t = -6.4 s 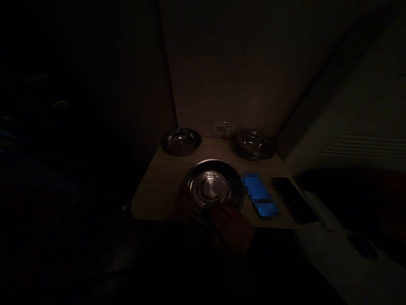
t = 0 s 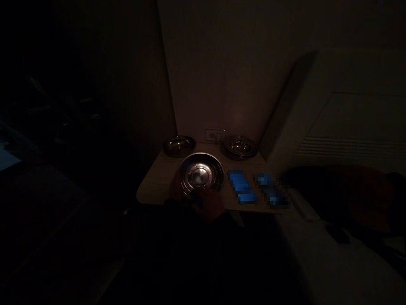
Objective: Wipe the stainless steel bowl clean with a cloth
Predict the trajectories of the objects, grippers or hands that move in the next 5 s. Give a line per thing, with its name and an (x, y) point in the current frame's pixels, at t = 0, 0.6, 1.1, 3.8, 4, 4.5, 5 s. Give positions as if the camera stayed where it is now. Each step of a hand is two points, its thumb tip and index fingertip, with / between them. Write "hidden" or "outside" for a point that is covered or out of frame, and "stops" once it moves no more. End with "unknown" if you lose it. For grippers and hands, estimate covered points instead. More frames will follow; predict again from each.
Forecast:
small dark cloth: (195, 196) (196, 196) (196, 196) (201, 190) (188, 185) (200, 188) (195, 186)
left hand: (188, 172)/(186, 167) (185, 172)/(183, 168) (183, 172)/(184, 168) (182, 179)/(184, 173) (184, 182)/(181, 175) (181, 174)/(186, 171) (184, 178)/(183, 173)
right hand: (193, 203)/(193, 194) (193, 203)/(193, 194) (194, 204)/(193, 193) (209, 205)/(197, 190) (193, 202)/(185, 186) (203, 201)/(196, 189) (197, 202)/(191, 188)

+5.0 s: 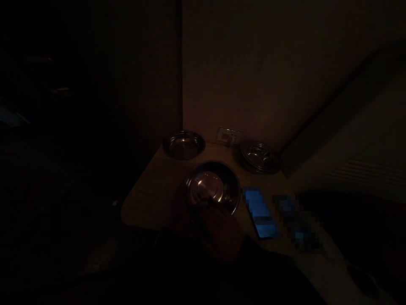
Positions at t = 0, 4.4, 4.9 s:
small dark cloth: (202, 208) (210, 215) (208, 213)
right hand: (204, 233)/(197, 211) (211, 236)/(205, 220) (207, 232)/(200, 216)

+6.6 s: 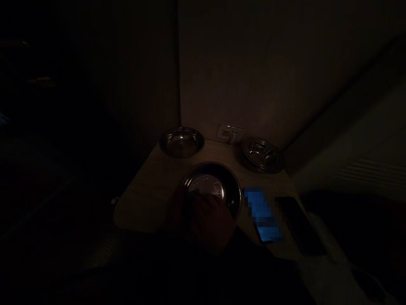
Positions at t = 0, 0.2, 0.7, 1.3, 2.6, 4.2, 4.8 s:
small dark cloth: (192, 202) (194, 203) (193, 197) (193, 200) (188, 195) (194, 195) (198, 189)
right hand: (191, 216)/(187, 201) (194, 216)/(190, 200) (195, 210)/(192, 193) (194, 214)/(190, 198) (189, 218)/(183, 197) (197, 206)/(191, 190) (200, 198)/(195, 182)

